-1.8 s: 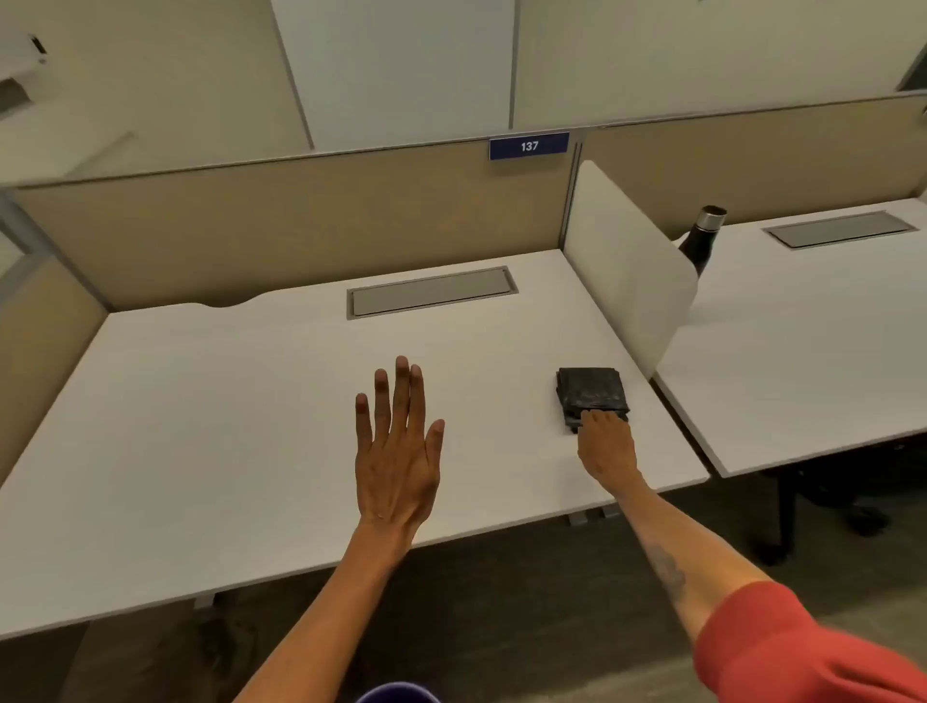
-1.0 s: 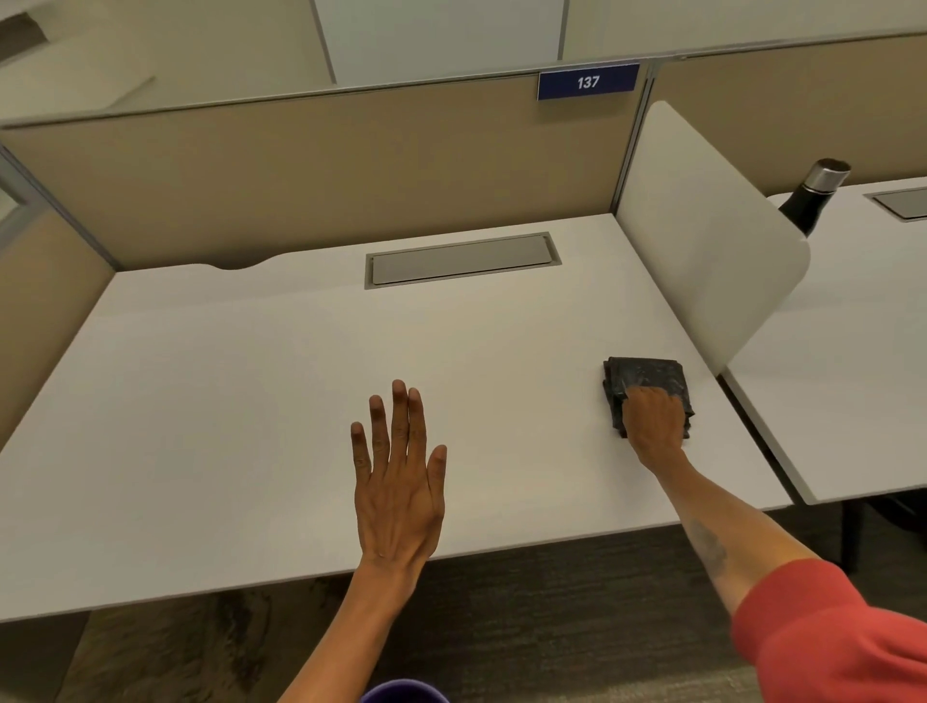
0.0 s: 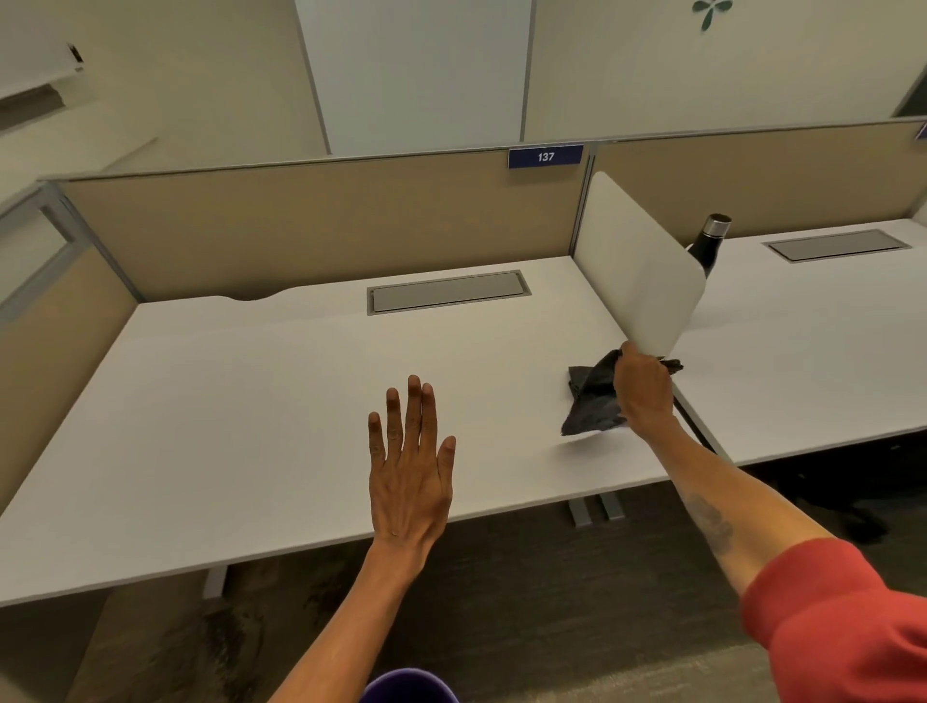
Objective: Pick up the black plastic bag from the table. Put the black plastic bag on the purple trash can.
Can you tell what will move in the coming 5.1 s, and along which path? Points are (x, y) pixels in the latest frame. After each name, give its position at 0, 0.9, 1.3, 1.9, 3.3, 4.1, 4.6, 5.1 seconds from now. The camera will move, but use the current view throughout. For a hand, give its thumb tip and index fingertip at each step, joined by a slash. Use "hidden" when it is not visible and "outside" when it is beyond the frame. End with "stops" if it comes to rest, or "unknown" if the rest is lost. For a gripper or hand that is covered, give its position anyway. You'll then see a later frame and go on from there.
black plastic bag: (598, 399) (463, 580) outside outside outside outside outside outside
left hand: (446, 436)/(418, 387) (258, 651)/(233, 537) outside/(191, 653) outside outside outside outside outside
right hand: (636, 363)/(633, 364) (503, 495)/(510, 504) (405, 630)/(426, 596) outside outside outside outside outside

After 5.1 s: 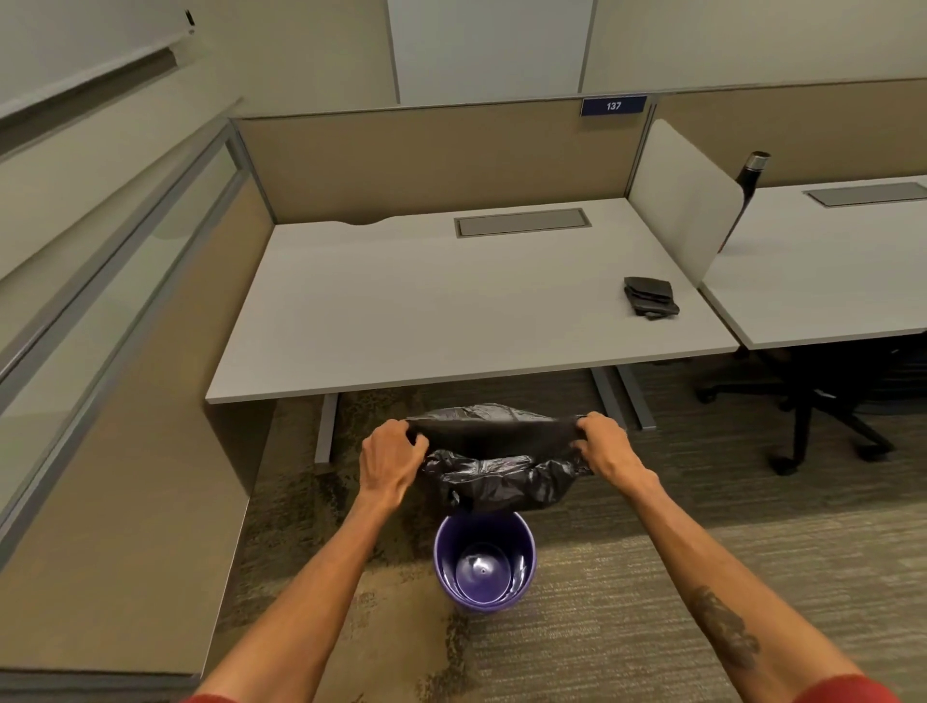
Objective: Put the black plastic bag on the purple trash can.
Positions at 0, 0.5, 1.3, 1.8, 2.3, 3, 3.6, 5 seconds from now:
black plastic bag: (495, 458) (495, 491) (510, 484) (505, 510) (495, 537) (492, 572) (486, 540) (489, 569)
left hand: (419, 433)/(411, 434) (403, 508)/(416, 481) (440, 507)/(446, 461) (441, 543)/(453, 504) (454, 571)/(441, 528) (440, 601)/(429, 566) (435, 542)/(421, 534) (446, 591)/(428, 575)
right hand: (575, 445)/(574, 436) (586, 489)/(581, 466) (571, 497)/(566, 463) (553, 537)/(559, 485) (541, 561)/(548, 513) (543, 583)/(549, 565) (540, 548)/(547, 527) (544, 577)/(542, 557)

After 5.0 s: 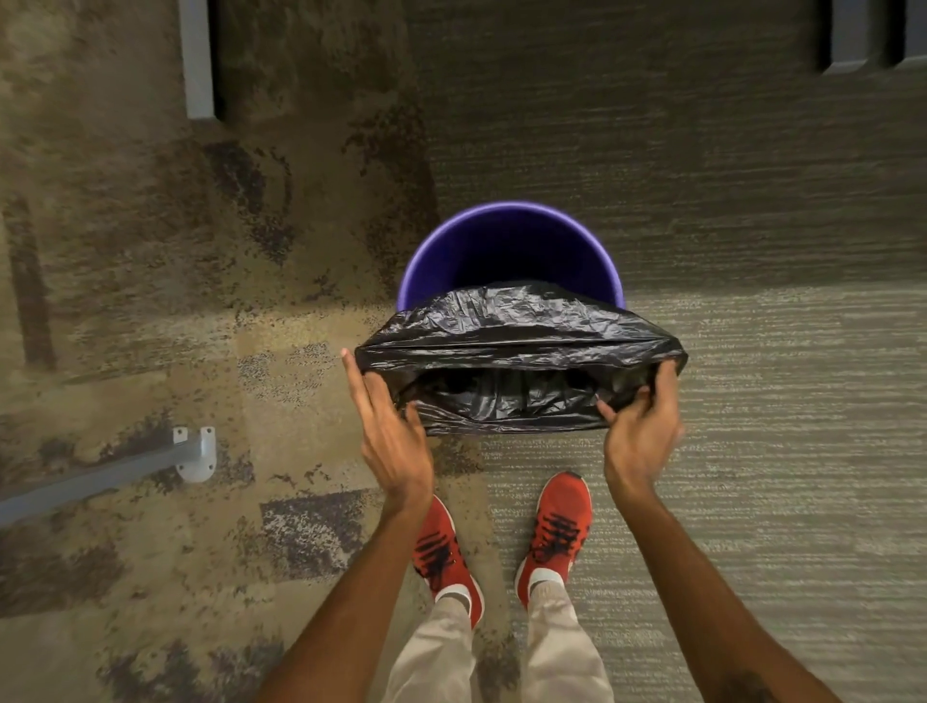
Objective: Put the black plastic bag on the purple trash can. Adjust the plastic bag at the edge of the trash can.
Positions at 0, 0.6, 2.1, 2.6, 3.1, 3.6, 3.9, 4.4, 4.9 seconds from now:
black plastic bag: (519, 362) (527, 353) (515, 332) (513, 335) (515, 332) (514, 329) stops
left hand: (419, 396)/(379, 364) (431, 404)/(397, 338) (438, 289)/(442, 239) (440, 259)/(433, 209) (452, 241)/(446, 204) (450, 230)/(445, 206) (449, 230)/(450, 204) (452, 225)/(456, 203) (455, 218)/(456, 213)
right hand: (645, 388)/(652, 349) (631, 380)/(665, 346) (609, 287)/(605, 245) (610, 262)/(610, 241) (593, 256)/(594, 224) (590, 237)/(593, 224) (584, 240)/(587, 215) (572, 244)/(566, 214) (541, 230)/(542, 212)

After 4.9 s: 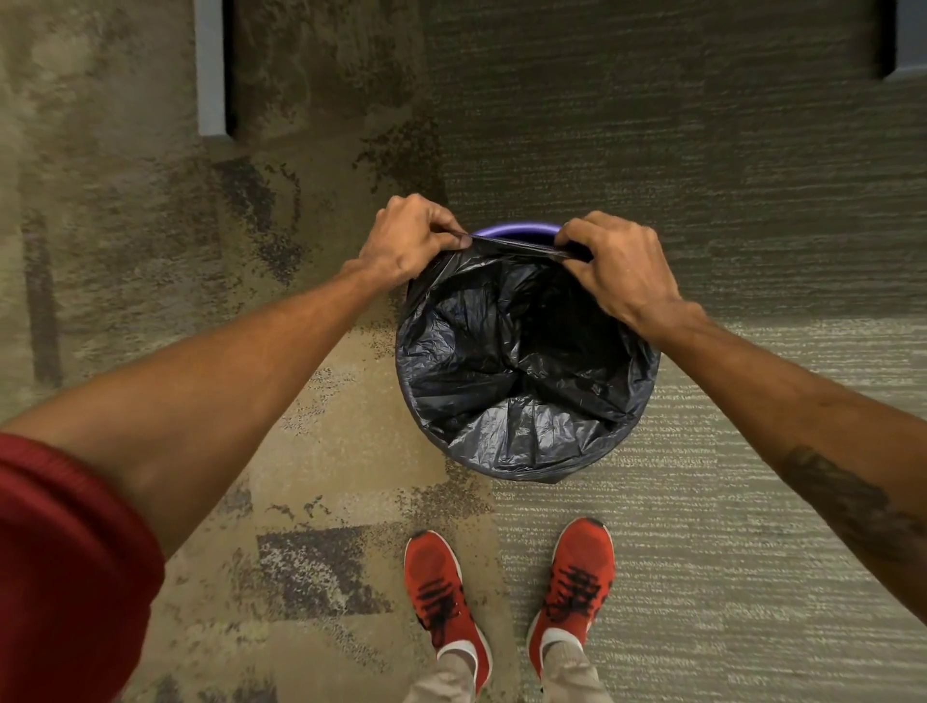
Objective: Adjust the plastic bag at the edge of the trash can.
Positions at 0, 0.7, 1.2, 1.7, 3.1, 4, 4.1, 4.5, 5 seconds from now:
black plastic bag: (524, 362) (529, 361) (512, 387) stops
purple trash can: (526, 351) (529, 358) (513, 386) stops
left hand: (464, 244)/(465, 238) (461, 245)/(465, 248) (418, 300)/(426, 307) (418, 297)/(427, 300) (500, 263)/(505, 249) (516, 244)/(512, 240) (515, 241)/(510, 241) (489, 222)/(485, 250) (483, 249)/(480, 270)
right hand: (562, 259)/(563, 238) (556, 224)/(557, 227) (493, 253)/(500, 251) (495, 236)/(502, 249) (572, 290)/(578, 277) (581, 259)/(577, 265) (575, 260)/(571, 267) (619, 283)/(610, 277) (619, 336)/(612, 292)

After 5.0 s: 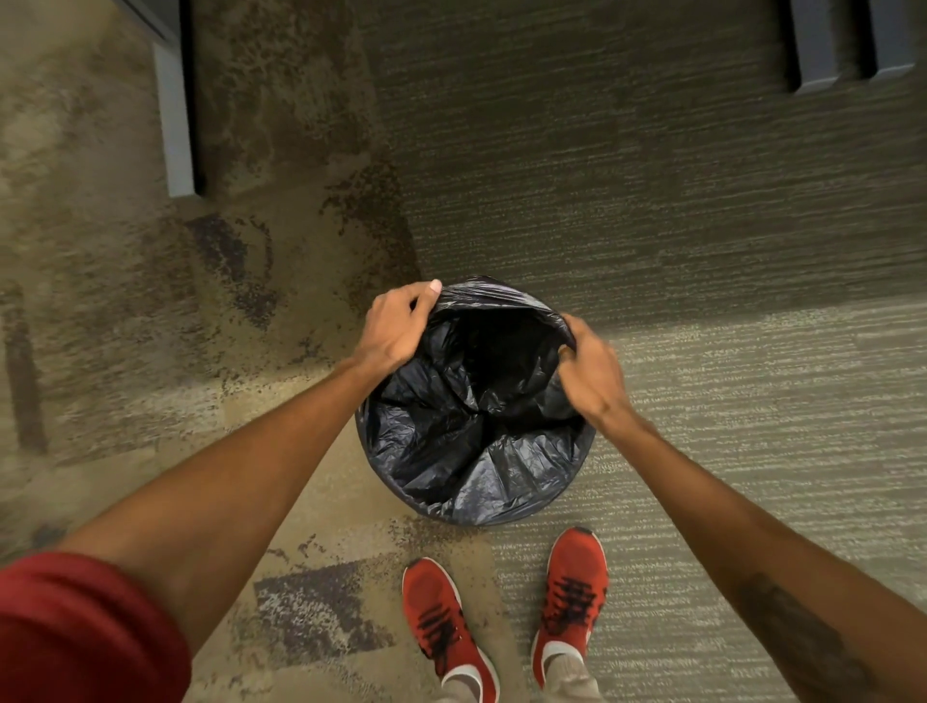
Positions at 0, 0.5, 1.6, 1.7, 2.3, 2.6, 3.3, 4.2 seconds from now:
left hand: (437, 284)/(439, 302) (369, 347)/(375, 322) (366, 390)/(376, 405) (367, 389)/(375, 406) (366, 348)/(374, 350) (416, 295)/(413, 300) (391, 301)/(394, 293) (469, 472)/(442, 391)
right hand: (572, 352)/(562, 311) (494, 293)/(463, 281) (502, 294)/(497, 303) (502, 294)/(497, 303) (474, 261)/(474, 279) (444, 281)/(455, 286) (516, 293)/(513, 283) (500, 431)/(508, 377)

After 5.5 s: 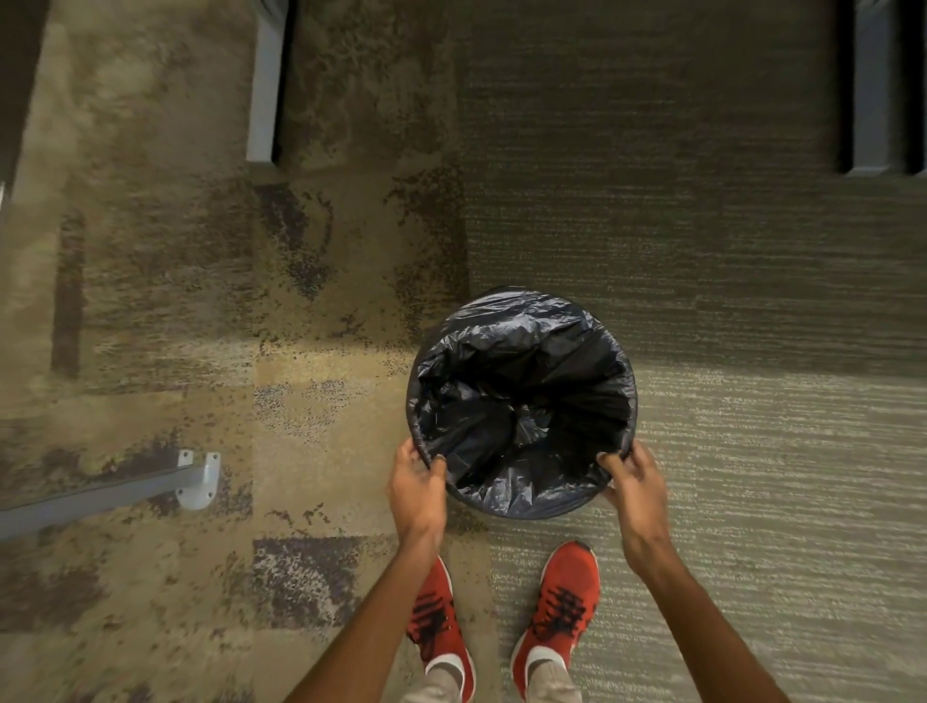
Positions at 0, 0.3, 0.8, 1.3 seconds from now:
black plastic bag: (521, 403) (479, 386) (280, 326) (252, 315)
purple trash can: (521, 403) (477, 386) (275, 326) (247, 315)
left hand: (441, 459)/(414, 435) (393, 447)/(367, 425) (211, 394)/(202, 384) (190, 376)/(187, 369)
right hand: (603, 460)/(607, 431) (558, 443)/(568, 408) (356, 361)/(363, 329) (332, 343)/(342, 313)

